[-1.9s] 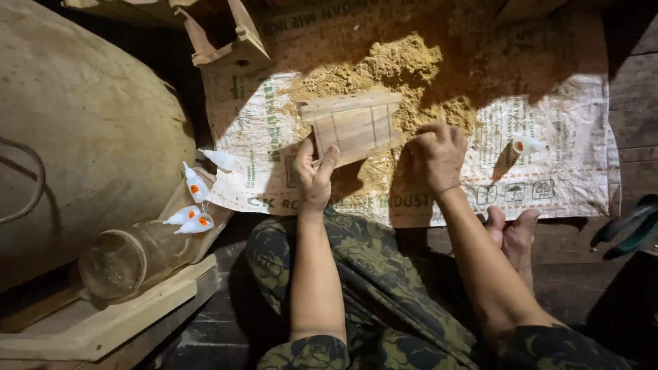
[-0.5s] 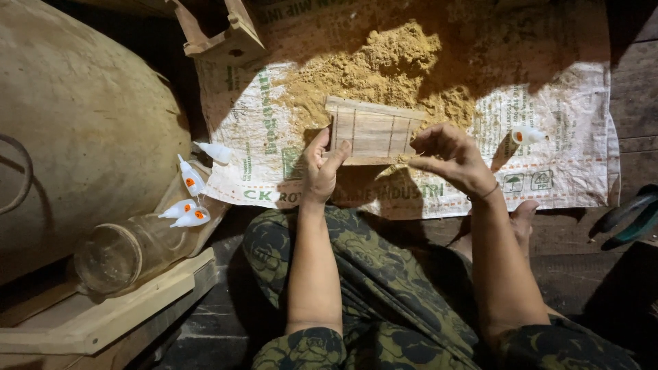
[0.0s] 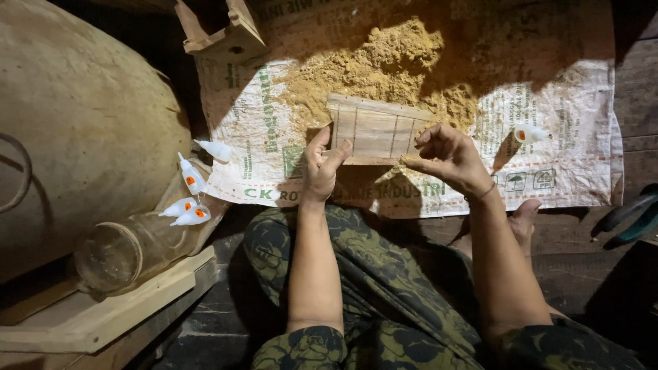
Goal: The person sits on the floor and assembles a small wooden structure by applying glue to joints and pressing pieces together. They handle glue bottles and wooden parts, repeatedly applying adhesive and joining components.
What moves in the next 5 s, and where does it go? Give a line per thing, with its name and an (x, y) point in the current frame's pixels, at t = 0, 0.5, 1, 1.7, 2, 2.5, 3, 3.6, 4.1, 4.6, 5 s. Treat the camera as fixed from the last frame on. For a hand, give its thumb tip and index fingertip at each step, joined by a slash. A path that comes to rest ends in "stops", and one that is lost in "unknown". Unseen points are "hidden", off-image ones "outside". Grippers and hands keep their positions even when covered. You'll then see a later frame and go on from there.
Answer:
small tapered wooden box: (375, 131) (372, 129) (373, 128) (375, 130) (374, 129) (369, 137) (357, 124) (367, 120) (364, 120) (362, 117) (367, 120)
left hand: (344, 142)/(340, 129) (343, 141)/(337, 127) (342, 143)/(336, 131) (347, 144)/(345, 131) (343, 144)/(342, 130) (334, 140)/(338, 146) (319, 145)/(325, 137) (332, 142)/(333, 125) (330, 140)/(337, 133) (322, 132)/(325, 120) (323, 130)/(336, 120)
right hand: (410, 167)/(419, 145) (409, 157)/(422, 138) (405, 154)/(417, 140) (410, 144)/(425, 139) (410, 137)/(422, 133) (429, 128)/(422, 125) (425, 135)/(430, 140) (364, 161)/(370, 139) (361, 167)/(362, 148) (416, 143)/(419, 147) (385, 137)/(394, 143)

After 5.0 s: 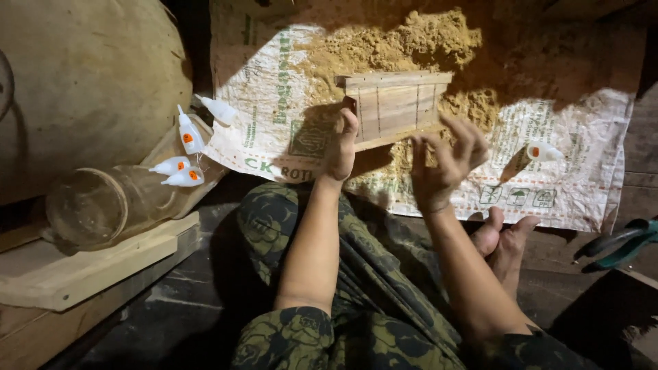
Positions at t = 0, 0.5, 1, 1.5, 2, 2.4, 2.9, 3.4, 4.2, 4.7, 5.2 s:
small tapered wooden box: (396, 109) (398, 107) (400, 105) (379, 97) (397, 104) (402, 106) (408, 106) (406, 109) (402, 112) stops
left hand: (349, 110)/(361, 102) (349, 104)/(365, 98) (356, 107)/(372, 88) (326, 113)/(334, 99) (336, 113)/(352, 95) (349, 111)/(366, 87) (360, 119)/(376, 94) (378, 143)/(359, 104) (334, 109)/(361, 85) (328, 115)/(350, 93) (332, 117)/(355, 99)
right hand: (414, 130)/(420, 138) (383, 155)/(391, 130) (364, 161)/(366, 142) (425, 145)/(437, 133) (426, 133)/(435, 143) (360, 160)/(361, 147) (358, 168)/(360, 152) (371, 165)/(374, 144) (378, 162)/(384, 135) (394, 153)/(395, 129) (381, 162)/(379, 145)

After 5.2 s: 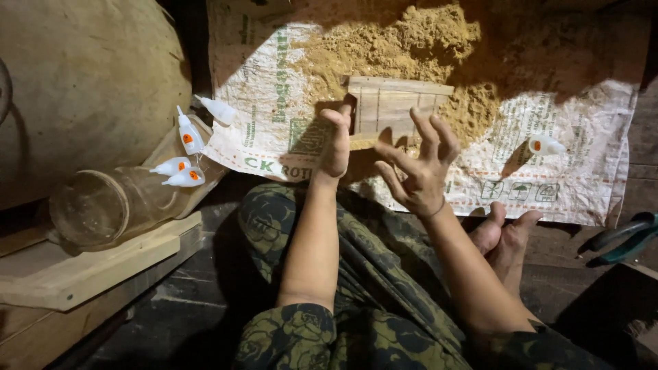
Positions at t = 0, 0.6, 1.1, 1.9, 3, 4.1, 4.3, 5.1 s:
small tapered wooden box: (395, 112) (392, 114) (396, 118) (381, 108) (389, 118) (381, 120) (382, 120) (363, 96)
left hand: (327, 115)/(351, 96) (309, 117)/(338, 91) (317, 121)/(348, 103) (321, 98)/(349, 86) (309, 117)/(343, 98) (304, 113)/(335, 91) (312, 109)/(340, 95) (294, 111)/(304, 123)
right hand: (377, 159)/(375, 142) (436, 140)/(449, 122) (417, 135)/(441, 122) (434, 146)/(439, 146) (423, 150)/(429, 144) (404, 156)/(426, 120) (421, 133)/(437, 114) (559, 161)/(592, 133)

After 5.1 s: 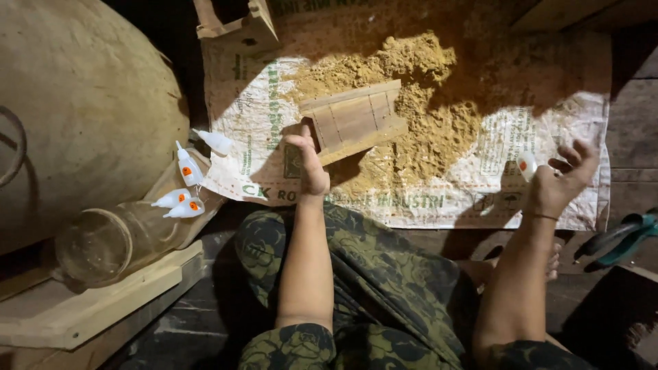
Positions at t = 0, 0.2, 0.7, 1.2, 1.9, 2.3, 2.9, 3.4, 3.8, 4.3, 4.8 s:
small tapered wooden box: (355, 121) (357, 123) (361, 123) (362, 121) (377, 118) stops
small white glue bottle: (528, 165) (518, 162) (500, 172) (489, 145) (362, 188) (382, 166) (382, 169) (365, 178) (360, 179) stops
left hand: (290, 140)/(301, 150) (297, 132)/(309, 147) (299, 136)/(317, 120) (302, 137)/(317, 148) (336, 143)/(334, 125) (320, 146)/(324, 124) (314, 144)/(326, 122) (320, 138)/(331, 116) (310, 137)/(332, 114) (316, 143)/(331, 121) (309, 143)/(331, 121)
right hand: (547, 170)/(575, 142) (539, 162)/(556, 141) (491, 177)/(482, 163) (476, 146)/(490, 132) (354, 189)/(353, 177) (378, 173)/(374, 156) (380, 174)/(383, 162) (365, 179)/(364, 172) (362, 179)/(357, 174) stops

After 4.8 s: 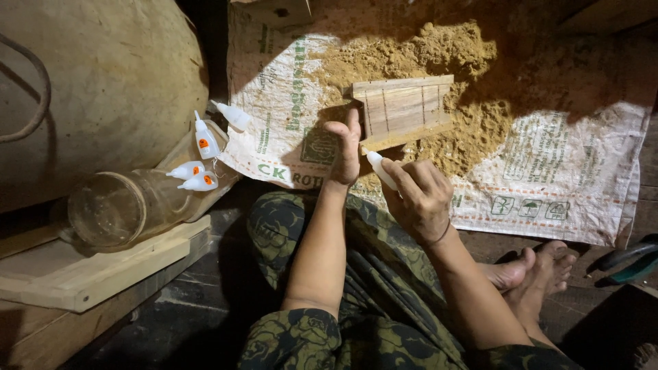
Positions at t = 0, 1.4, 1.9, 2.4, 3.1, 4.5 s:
small white glue bottle: (382, 170) (412, 162) (412, 162) (419, 159) (439, 155) (441, 155)
right hand: (389, 172)/(386, 168) (412, 162)/(413, 159) (415, 165)/(416, 158) (421, 161)/(422, 156) (440, 156)/(441, 151) (440, 156)/(445, 150)

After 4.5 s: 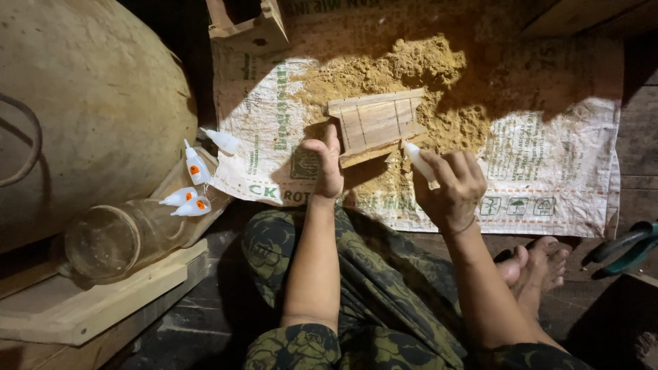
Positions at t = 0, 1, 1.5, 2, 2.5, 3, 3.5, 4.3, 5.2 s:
small tapered wooden box: (377, 125) (376, 125) (378, 125) (376, 124) (375, 126) (324, 95) (336, 118) (351, 150) (351, 142)
small white glue bottle: (419, 161) (436, 157) (448, 154) (428, 160) (467, 140) (536, 143) (529, 147) (532, 149) (418, 164)
left hand: (315, 146)/(336, 124) (306, 147)/(333, 122) (306, 147)/(332, 122) (311, 146)/(334, 124) (326, 141)/(330, 121) (330, 135)/(324, 136) (313, 144)/(288, 138) (332, 173)/(298, 158) (324, 168)/(316, 152)
right hand: (419, 163)/(422, 157) (438, 155)/(439, 152) (448, 152)/(449, 149) (425, 162)/(428, 158) (462, 146)/(475, 142) (529, 148)/(548, 146) (526, 151)/(540, 151) (526, 157)/(541, 149) (428, 169)/(429, 161)

